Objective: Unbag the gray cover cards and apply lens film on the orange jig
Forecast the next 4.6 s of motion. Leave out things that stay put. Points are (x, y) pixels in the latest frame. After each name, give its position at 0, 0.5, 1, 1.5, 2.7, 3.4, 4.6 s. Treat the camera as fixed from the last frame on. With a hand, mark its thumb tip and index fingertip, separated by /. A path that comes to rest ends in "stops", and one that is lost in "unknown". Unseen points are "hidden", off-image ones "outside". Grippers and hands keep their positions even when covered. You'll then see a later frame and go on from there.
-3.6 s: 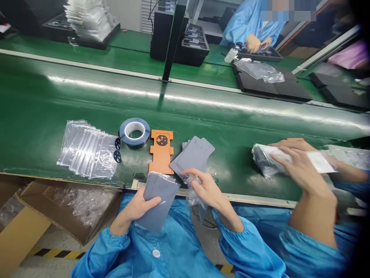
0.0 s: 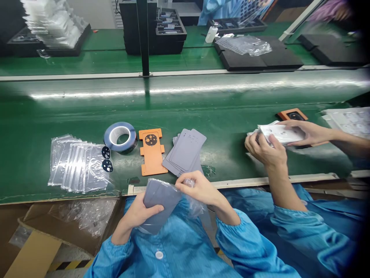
stack of bagged gray cover cards: (158, 205) (157, 205) (147, 207) (157, 205) (156, 206) (149, 205) (156, 202)
bunch of crumpled clear plastic bags: (197, 205) (195, 203) (212, 161) (188, 209) (193, 205) (214, 160) (201, 192)
left hand: (163, 207)/(160, 196) (162, 207)/(160, 195) (155, 207)/(152, 197) (166, 208)/(165, 195) (162, 208)/(160, 193) (157, 202)/(156, 195) (165, 197)/(165, 190)
right hand: (178, 185)/(177, 190) (172, 186)/(174, 187) (197, 136)/(199, 133) (171, 192)/(171, 177) (171, 188)/(174, 191) (206, 137)/(206, 136) (181, 176)/(182, 161)

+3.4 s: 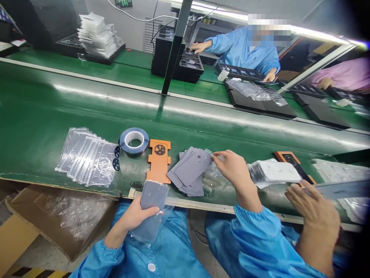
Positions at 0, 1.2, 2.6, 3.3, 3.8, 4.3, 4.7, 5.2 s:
stack of bagged gray cover cards: (150, 210) (158, 208) (161, 214) (153, 209) (156, 206) (156, 216) stops
bunch of crumpled clear plastic bags: (216, 181) (202, 208) (196, 224) (210, 188) (179, 219) (201, 218) (193, 222) (194, 224)
left hand: (160, 208)/(158, 202) (169, 205)/(167, 199) (167, 219)/(164, 202) (162, 210)/(160, 202) (163, 203)/(163, 198) (162, 211)/(158, 201) (165, 215)/(160, 204) (166, 218)/(164, 205)
right hand: (213, 158)/(212, 157) (186, 188)/(188, 174) (183, 199)/(189, 210) (213, 171)/(208, 167) (179, 205)/(177, 202) (185, 194)/(184, 199) (177, 205)/(177, 207) (175, 205)/(181, 207)

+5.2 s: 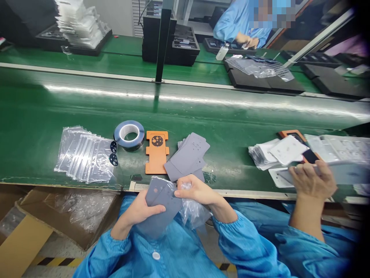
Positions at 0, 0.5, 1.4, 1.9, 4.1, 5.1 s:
stack of bagged gray cover cards: (158, 207) (160, 206) (151, 203) (141, 198) (152, 203) (157, 201)
bunch of crumpled clear plastic bags: (194, 211) (203, 205) (193, 197) (218, 163) (221, 160) (195, 198)
left hand: (166, 207)/(164, 195) (164, 211)/(161, 194) (156, 205)/(157, 193) (151, 200)/(148, 191) (162, 205)/(158, 198) (164, 199)/(164, 195)
right hand: (174, 194)/(181, 196) (181, 187)/(187, 195) (174, 185)/(183, 184) (200, 147)/(211, 150) (203, 143)/(209, 144) (200, 178)/(191, 182)

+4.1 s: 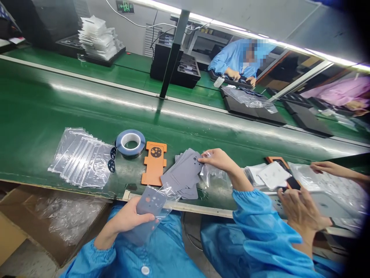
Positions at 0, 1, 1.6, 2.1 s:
stack of bagged gray cover cards: (146, 215) (151, 212) (138, 196) (128, 192)
bunch of crumpled clear plastic bags: (214, 178) (188, 213) (170, 222) (142, 232)
left hand: (156, 217)/(152, 209) (159, 211)/(159, 207) (144, 189)/(143, 184) (119, 177)/(124, 176)
right hand: (199, 159)/(205, 161) (195, 193)/(186, 196) (162, 202)/(166, 196) (137, 212)/(140, 216)

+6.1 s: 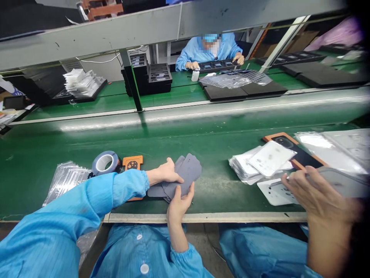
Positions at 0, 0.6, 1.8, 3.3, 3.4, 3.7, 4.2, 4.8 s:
pile of bare gray cover cards: (178, 178) (187, 181) (179, 181) (172, 184) (172, 183) (171, 184) (172, 185) (173, 186)
left hand: (184, 182)/(174, 167) (183, 185)/(186, 170) (161, 165)/(162, 157) (154, 179)/(155, 174) (154, 179)/(155, 173) (154, 178)/(155, 172) (157, 182)/(152, 169) (156, 182)/(153, 171)
right hand: (178, 186)/(194, 182) (198, 170)/(198, 164) (203, 179)/(199, 177) (191, 176)/(186, 172) (190, 176)/(188, 171) (189, 176)/(187, 170) (188, 178)/(188, 168) (193, 181)/(189, 172)

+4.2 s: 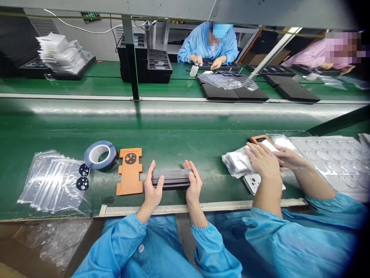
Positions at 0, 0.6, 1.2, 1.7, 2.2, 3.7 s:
pile of bare gray cover cards: (172, 178) (173, 180) (170, 178) (169, 172) (165, 158) (68, 171)
left hand: (161, 176)/(155, 163) (160, 176)/(156, 165) (153, 170)/(158, 174) (169, 178)/(161, 165) (169, 163)/(161, 158) outside/(42, 234)
right hand: (191, 173)/(190, 163) (195, 176)/(191, 166) (187, 168)/(183, 171) (184, 159)/(180, 162) (177, 132)/(175, 129) (96, 187)/(98, 181)

